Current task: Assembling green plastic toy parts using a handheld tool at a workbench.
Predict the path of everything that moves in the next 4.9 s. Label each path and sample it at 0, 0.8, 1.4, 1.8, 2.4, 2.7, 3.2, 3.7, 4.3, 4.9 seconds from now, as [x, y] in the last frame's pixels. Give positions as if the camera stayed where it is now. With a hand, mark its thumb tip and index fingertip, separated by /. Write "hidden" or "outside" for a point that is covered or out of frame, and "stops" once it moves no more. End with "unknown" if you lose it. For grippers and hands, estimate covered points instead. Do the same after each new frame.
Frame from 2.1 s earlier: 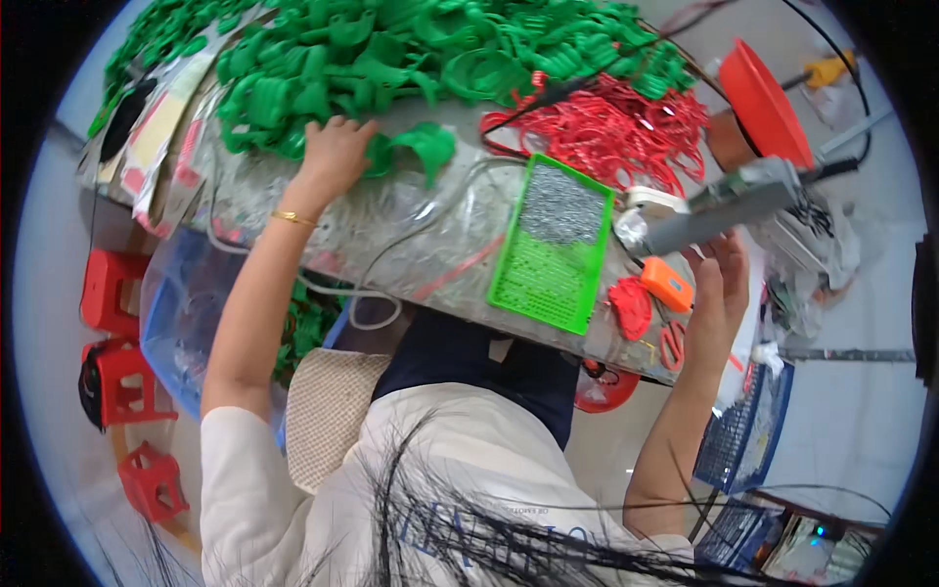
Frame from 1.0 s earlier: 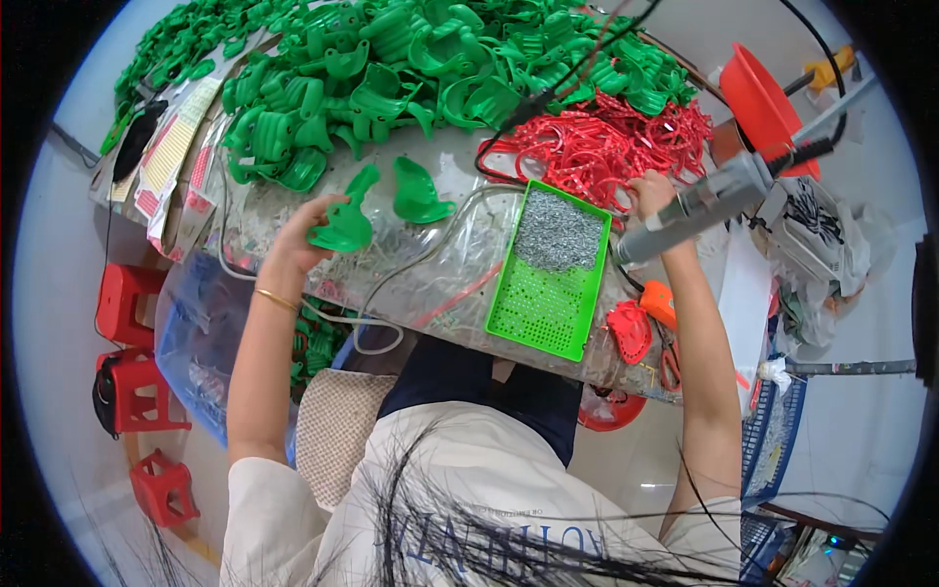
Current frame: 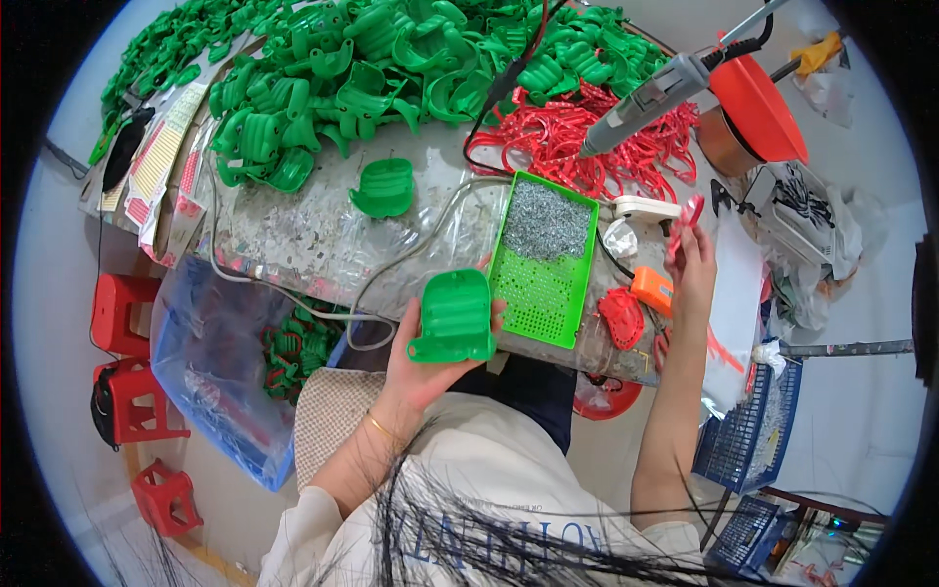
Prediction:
green plastic toy jaw: [453, 317] [527, 330] [525, 331] [526, 334] [527, 339] [527, 341] [503, 363] [490, 362] [519, 384] [511, 383]
red U-shaped toy teeth strip: [685, 226] [545, 309] [543, 316] [541, 321] [533, 321] [531, 322] [505, 328] [493, 330] [528, 357] [518, 356]
gray electric screwdriver: [646, 104] [646, 104] [646, 104] [646, 104] [646, 104] [646, 104] [646, 104] [646, 104] [729, 267] [670, 282]
left hand: [417, 297]/[473, 285] [499, 325]/[522, 294] [519, 351]/[520, 286] [521, 359]/[520, 289] [536, 362]/[521, 292] [529, 358]/[520, 297] [469, 346]/[521, 313] [453, 345]/[507, 311] [498, 372]/[541, 347] [489, 366]/[527, 345]
right hand: [682, 230]/[679, 221] [568, 314]/[565, 306] [563, 317]/[562, 311] [559, 320]/[559, 313] [554, 323]/[556, 318] [553, 326]/[557, 322] [538, 350]/[545, 325] [571, 325]/[582, 302] [696, 337]/[632, 257] [608, 281]/[621, 268]

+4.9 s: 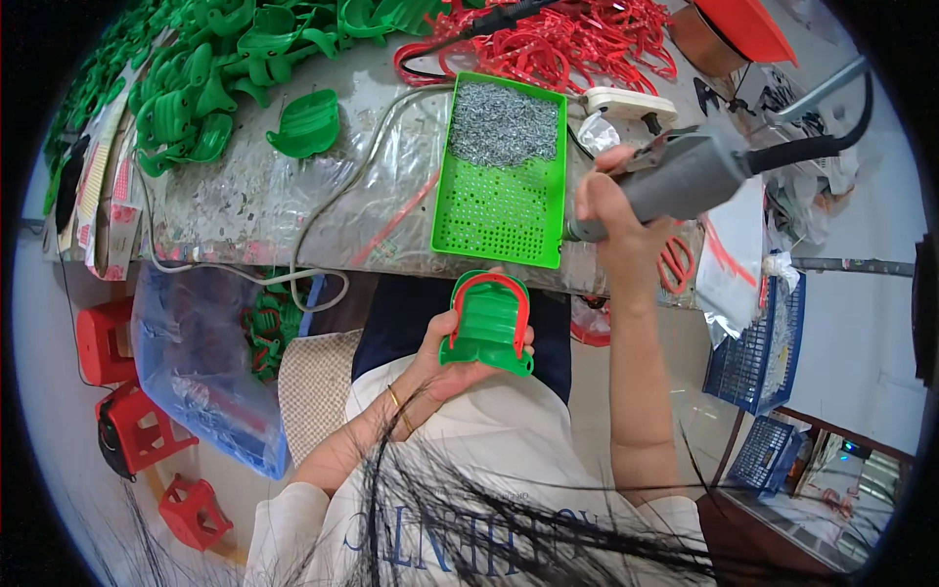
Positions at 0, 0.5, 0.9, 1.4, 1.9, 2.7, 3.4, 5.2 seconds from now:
gray electric screwdriver: [668, 183] [630, 189] [630, 191] [664, 201] [628, 216] [691, 249] [630, 183] [642, 307]
right hand: [590, 177]/[605, 159] [564, 178]/[580, 167] [567, 178]/[580, 167] [588, 183]/[598, 166] [534, 214]/[546, 193] [588, 229]/[610, 203] [559, 172]/[572, 158] [554, 296]/[564, 269]

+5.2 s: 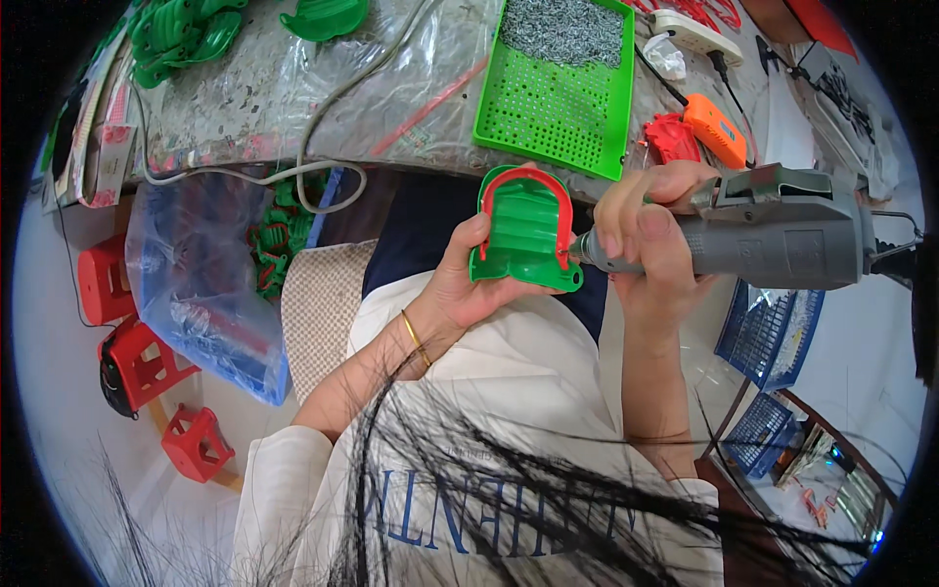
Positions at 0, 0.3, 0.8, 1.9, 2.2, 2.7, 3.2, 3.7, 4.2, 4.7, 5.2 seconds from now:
green plastic toy jaw: [524, 230] [527, 237] [527, 236] [525, 229] [517, 243] [510, 240] [513, 246] [269, 273] hidden hidden hidden
green plastic toy jaw: [327, 16] [327, 16] [327, 16] [327, 16] [327, 16] [327, 16] [327, 16] [327, 16] [327, 16] [339, 20] [412, 143]
red U-shaped toy teeth strip: [527, 186] [530, 196] [531, 197] [528, 188] [503, 193] [502, 191] [507, 193] [261, 248] hidden hidden hidden
gray electric screwdriver: [741, 235] [723, 265] [718, 145] [752, 173] [696, 174] [676, 194] [677, 206] [796, 88] outside stops
left hand: [479, 210]/[547, 203] [489, 215]/[537, 191] [490, 220]/[537, 186] [478, 193]/[554, 208] [475, 196]/[539, 196] [478, 196]/[536, 196] [490, 207]/[534, 197] [242, 270]/[276, 245] [247, 51]/[241, 33] [327, 19]/[312, 0] [354, 129]/[414, 101]
right hand: [643, 200]/[654, 171] [639, 231]/[654, 197] [653, 99]/[668, 90] [653, 108]/[667, 81] [541, 146]/[558, 109] [511, 167]/[534, 134] [520, 186]/[538, 143] [773, 26]/outside [816, 54]/[771, 9] [599, 5]/[601, 1] [704, 16]/[698, 10]

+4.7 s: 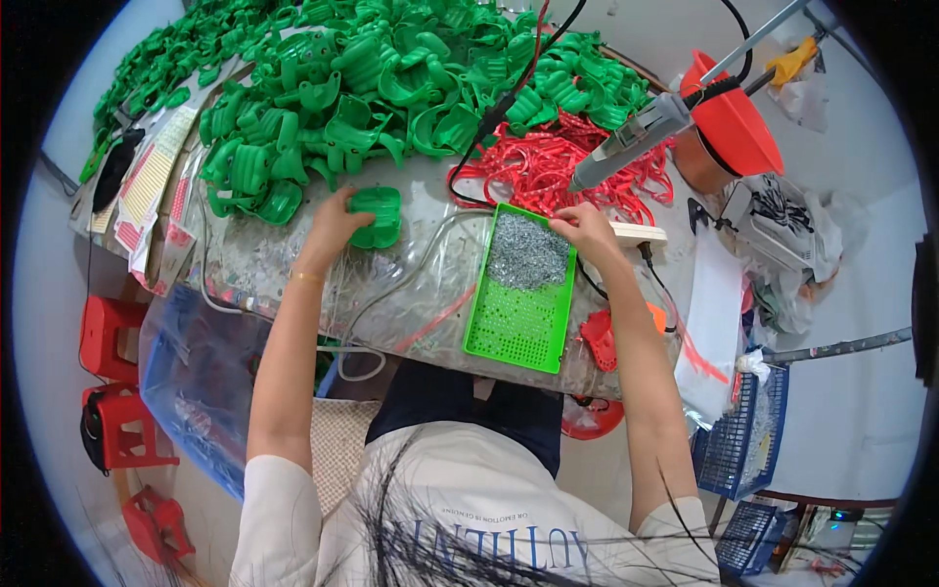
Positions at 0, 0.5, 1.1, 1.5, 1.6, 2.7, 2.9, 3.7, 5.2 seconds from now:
green plastic toy jaw: [374, 217] [425, 342] [467, 359] [507, 385] [506, 392] [511, 384] [500, 376] [496, 366] [497, 375]
red U-shaped toy teeth strip: hidden hidden [597, 343] [555, 344] [544, 341] [507, 357] [506, 350] [513, 349] [499, 355]
left hand: [368, 217]/[356, 190] [392, 331]/[430, 314] [426, 334]/[484, 327] [493, 351]/[519, 341] [495, 353]/[522, 347] [478, 365]/[514, 355] [463, 360]/[508, 355] [481, 378]/[485, 323] [490, 396]/[485, 333]
right hand: [559, 222]/[562, 217] [636, 219]/[632, 213] [616, 367]/[625, 329] [522, 382]/[529, 338] [509, 380]/[516, 339] [544, 356]/[548, 340] [546, 351]/[549, 338] [532, 349]/[533, 342] [522, 363]/[525, 356]

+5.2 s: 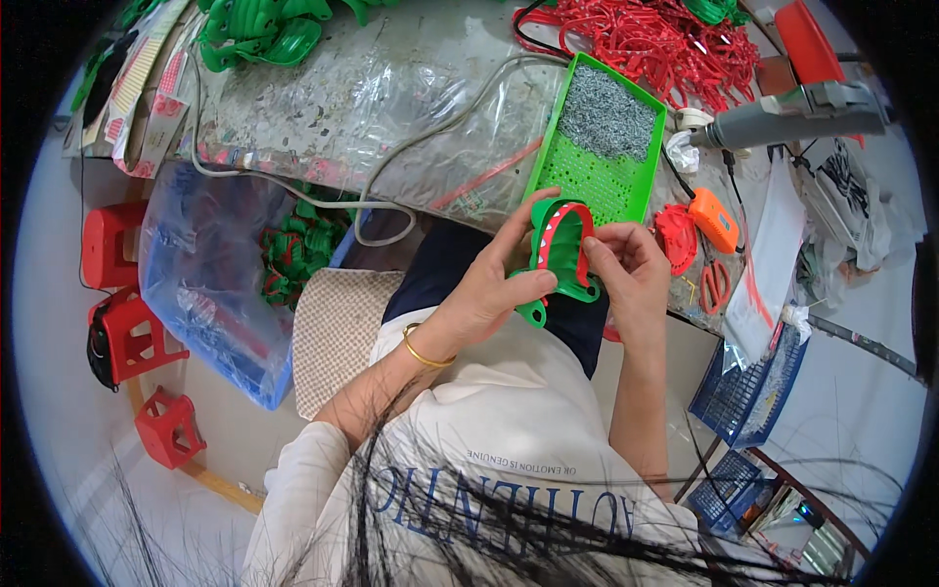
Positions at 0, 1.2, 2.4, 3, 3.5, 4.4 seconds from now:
green plastic toy jaw: [560, 254] [551, 301] hidden [541, 287] [539, 292] [535, 300]
red U-shaped toy teeth strip: [562, 229] [563, 268] hidden [549, 255] [549, 258] [547, 264]
gray electric screwdriver: [792, 117] [768, 50] [685, 188] [713, 202] [717, 231] [771, 251]
left hand: [556, 280]/[550, 197] [523, 276]/[582, 290] unknown
right hand: [590, 243]/[594, 235] [757, 64]/[753, 23] [626, 161]/[634, 154] [651, 164]/[661, 154] [643, 196]/[648, 183] [696, 216]/[700, 187]

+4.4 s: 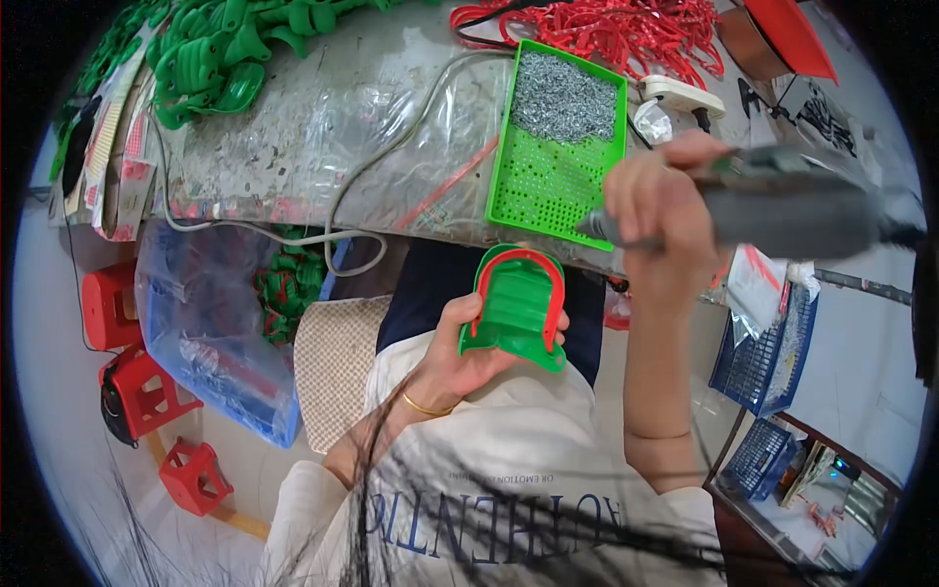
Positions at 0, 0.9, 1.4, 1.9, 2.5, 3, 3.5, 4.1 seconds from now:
green plastic toy jaw: [515, 307] [508, 292] [502, 286] [504, 290] [514, 300] [502, 293] stops
red U-shaped toy teeth strip: [522, 267] [513, 257] [503, 247] [506, 250] [521, 258] [505, 255] stops
gray electric screwdriver: [756, 210] [641, 170] [717, 251] [688, 277] [698, 298] [675, 169] [642, 169] [675, 193]
left hand: [477, 283]/[543, 279] [471, 270]/[539, 270] [461, 264]/[529, 258] [463, 269]/[525, 261] [473, 269]/[531, 265] [465, 271]/[531, 270] [458, 264]/[525, 265] [463, 258]/[531, 262]
right hand: [661, 185]/[661, 152] [566, 158]/[575, 145] [629, 226]/[633, 201] [598, 262]/[602, 241] [616, 316]/[614, 280] [591, 148]/[597, 130] [564, 153]/[571, 141] [602, 162]/[602, 147]

